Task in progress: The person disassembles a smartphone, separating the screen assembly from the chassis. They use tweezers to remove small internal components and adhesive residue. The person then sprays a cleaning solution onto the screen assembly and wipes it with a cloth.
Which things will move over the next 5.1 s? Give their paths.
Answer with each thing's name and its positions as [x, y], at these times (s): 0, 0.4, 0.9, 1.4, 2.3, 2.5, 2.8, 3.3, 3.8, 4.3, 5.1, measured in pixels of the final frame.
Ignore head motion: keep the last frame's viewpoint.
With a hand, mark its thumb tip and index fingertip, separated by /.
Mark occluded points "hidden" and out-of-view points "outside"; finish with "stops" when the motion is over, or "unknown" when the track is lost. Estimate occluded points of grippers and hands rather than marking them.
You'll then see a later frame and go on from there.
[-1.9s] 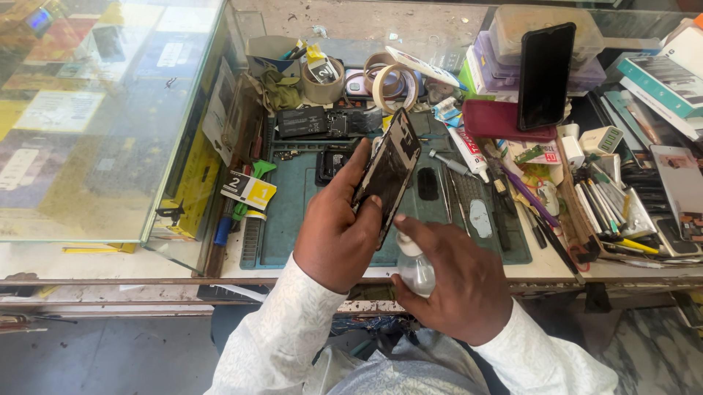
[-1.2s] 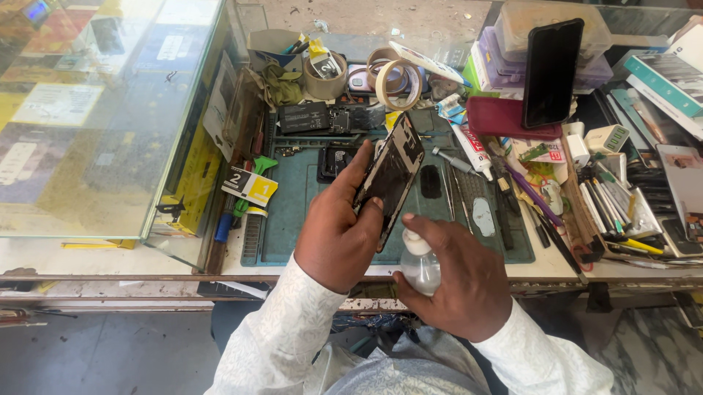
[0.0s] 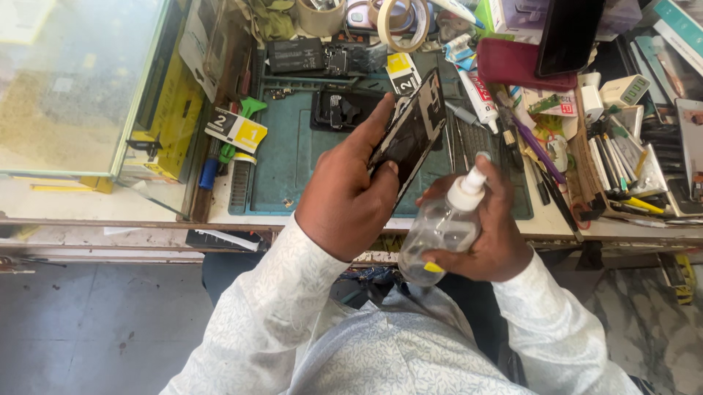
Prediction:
black phone screen assembly: [408, 142] [405, 144] [397, 145] [399, 137] [490, 120] [493, 119] [492, 118] [489, 121] [486, 118] [477, 116] [464, 125]
clear spray bottle: [442, 232] [448, 231] [512, 191] [507, 202] [454, 243] [453, 246] [453, 244] [449, 246] [445, 251] [449, 238] [471, 216]
left hand: [387, 167]/[386, 97] [383, 171]/[383, 99] [377, 172]/[377, 96] [376, 170]/[377, 87] [446, 174]/[468, 41] [444, 175]/[469, 45] [445, 175]/[470, 42] [444, 174]/[470, 49] [441, 173]/[463, 43] [433, 171]/[451, 46] [423, 178]/[443, 51]
right hand: [424, 260]/[478, 160] [438, 250]/[502, 160] [497, 198]/[656, 137] [496, 204]/[658, 145] [418, 257]/[429, 191] [407, 270]/[450, 195] [399, 262]/[437, 201] [400, 262]/[453, 210] [397, 263]/[454, 214] [414, 255]/[470, 184] [444, 219]/[512, 137]

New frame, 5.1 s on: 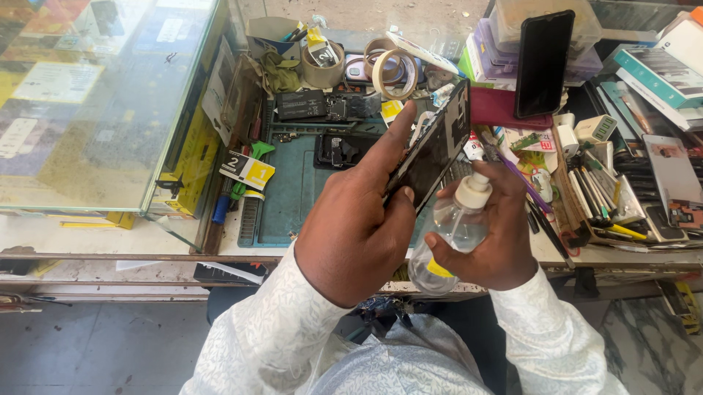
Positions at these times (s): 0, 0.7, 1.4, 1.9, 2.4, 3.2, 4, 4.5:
black phone screen assembly: [429, 154] [428, 161] [387, 197] [362, 183] [360, 181] [354, 205] [380, 165] [389, 159]
clear spray bottle: [451, 235] [459, 231] [473, 229] [443, 246] [440, 250] [429, 291] [420, 290] [423, 288]
left hand: [401, 196]/[409, 100] [400, 202]/[407, 106] [364, 206]/[382, 118] [366, 156]/[410, 116] [366, 149]/[414, 119] [360, 164]/[392, 154] [364, 184]/[389, 98] [396, 144]/[403, 95]
right hand: [429, 239]/[478, 166] [438, 225]/[488, 151] [451, 243]/[492, 164] [419, 269]/[445, 209] [414, 269]/[437, 211] [426, 322]/[413, 235] [423, 313]/[421, 221] [404, 319]/[419, 222]

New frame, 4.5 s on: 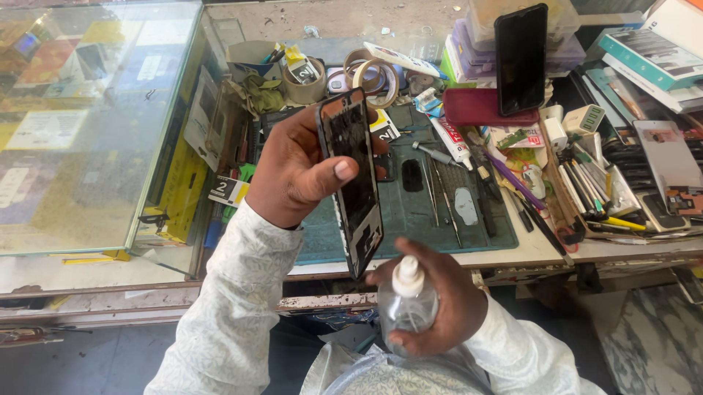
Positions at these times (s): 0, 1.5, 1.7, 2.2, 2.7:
black phone screen assembly: [351, 181] [358, 215] [368, 219] [374, 222] [368, 231]
clear spray bottle: [408, 307] [417, 294] stops
left hand: [348, 171]/[367, 111] [346, 142]/[387, 156] [358, 141]/[393, 165] [366, 143]/[400, 168] [361, 153]/[398, 175]
right hand: [392, 340]/[398, 239] [399, 324]/[407, 240] [397, 317]/[401, 242] [399, 316]/[409, 243] [397, 307]/[406, 232]

